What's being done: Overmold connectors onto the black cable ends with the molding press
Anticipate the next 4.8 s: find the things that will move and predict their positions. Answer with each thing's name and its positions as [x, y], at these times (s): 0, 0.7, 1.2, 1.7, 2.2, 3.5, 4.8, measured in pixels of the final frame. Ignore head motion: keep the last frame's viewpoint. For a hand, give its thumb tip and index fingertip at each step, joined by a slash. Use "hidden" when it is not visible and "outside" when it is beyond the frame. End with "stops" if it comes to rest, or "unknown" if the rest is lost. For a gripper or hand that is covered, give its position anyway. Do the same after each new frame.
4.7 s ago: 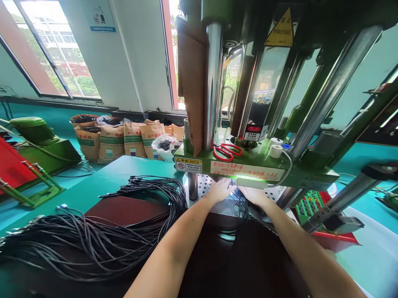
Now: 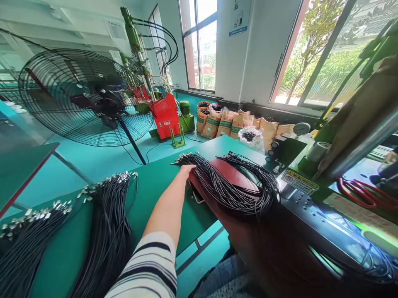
bunch of black cables with metal plugs: hidden [310, 249] outside outside outside outside outside

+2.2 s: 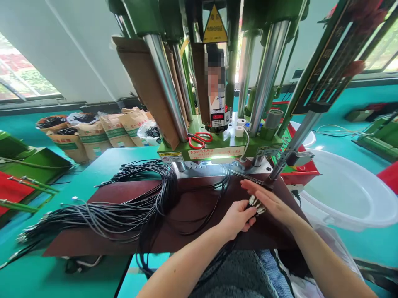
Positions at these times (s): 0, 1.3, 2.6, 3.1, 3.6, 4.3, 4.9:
bunch of black cables with metal plugs: [238, 225] [240, 233] [233, 231] [232, 231] [230, 229] [228, 232] [227, 232]
long metal connector jig bar: [250, 178] [256, 195] [255, 197] [251, 199] [252, 199] [248, 200] [247, 199]
left hand: [260, 206]/[254, 213] [261, 220]/[258, 223] [254, 206]/[246, 210] [252, 206]/[246, 210] [246, 201]/[241, 207] [243, 205]/[239, 213] [242, 199]/[241, 209]
right hand: [256, 192]/[246, 181] [265, 214]/[257, 205] [267, 215]/[259, 204] [261, 218]/[254, 206] [265, 217]/[259, 204] [263, 219]/[256, 206] [260, 217]/[254, 205]

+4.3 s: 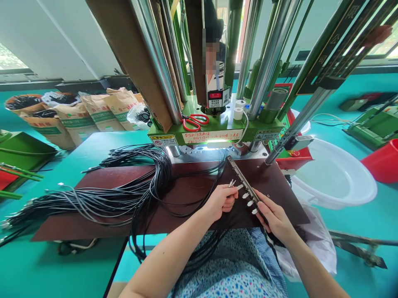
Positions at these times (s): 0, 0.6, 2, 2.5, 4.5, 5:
bunch of black cables with metal plugs: [224, 214] [224, 213] hidden [223, 205] hidden [231, 199]
long metal connector jig bar: [245, 184] [244, 183] [242, 186] [244, 186] hidden [249, 176]
large bundle of black cables with molded ends: [150, 156] [150, 156] [150, 156] [150, 156] [160, 145] [153, 143]

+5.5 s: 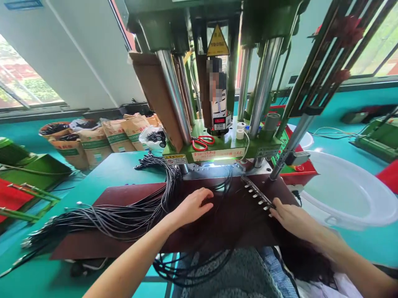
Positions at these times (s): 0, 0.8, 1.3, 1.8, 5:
bunch of black cables with connectors: [225, 185] [229, 178] [227, 180] [227, 179] [231, 169]
left hand: [211, 204]/[213, 198] [236, 168]/[234, 169] [232, 163]/[233, 163] [232, 163]/[232, 164] [234, 158]/[238, 158]
right hand: [272, 208]/[274, 209] [278, 203]/[279, 209] [280, 205]/[281, 206] [278, 204]/[279, 205] [239, 141]/[236, 145]

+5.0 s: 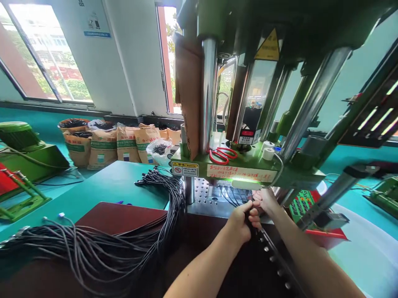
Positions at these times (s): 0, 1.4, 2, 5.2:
bunch of black cables with connectors: [248, 215] outside [207, 222] [118, 210]
bunch of black cables with metal plugs: [250, 267] [250, 267] hidden [255, 282]
long metal connector jig bar: [275, 257] [275, 257] hidden [274, 248]
left hand: [252, 201]/[258, 203] [253, 270]/[261, 281] [214, 182]/[221, 185] [133, 224]/[137, 218]
right hand: [255, 179]/[251, 182] [297, 252]/[299, 247] [208, 249]/[209, 239] [303, 286]/[299, 278]

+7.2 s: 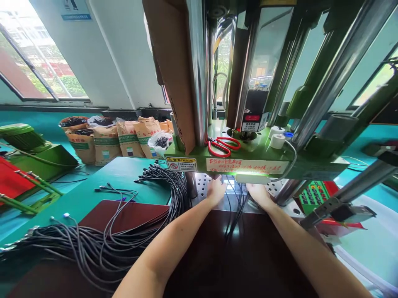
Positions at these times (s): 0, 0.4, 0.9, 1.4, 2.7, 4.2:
right hand: [245, 181]/[245, 185] [251, 184]/[248, 184] [243, 182]/[244, 181] [238, 177]/[238, 174] unknown

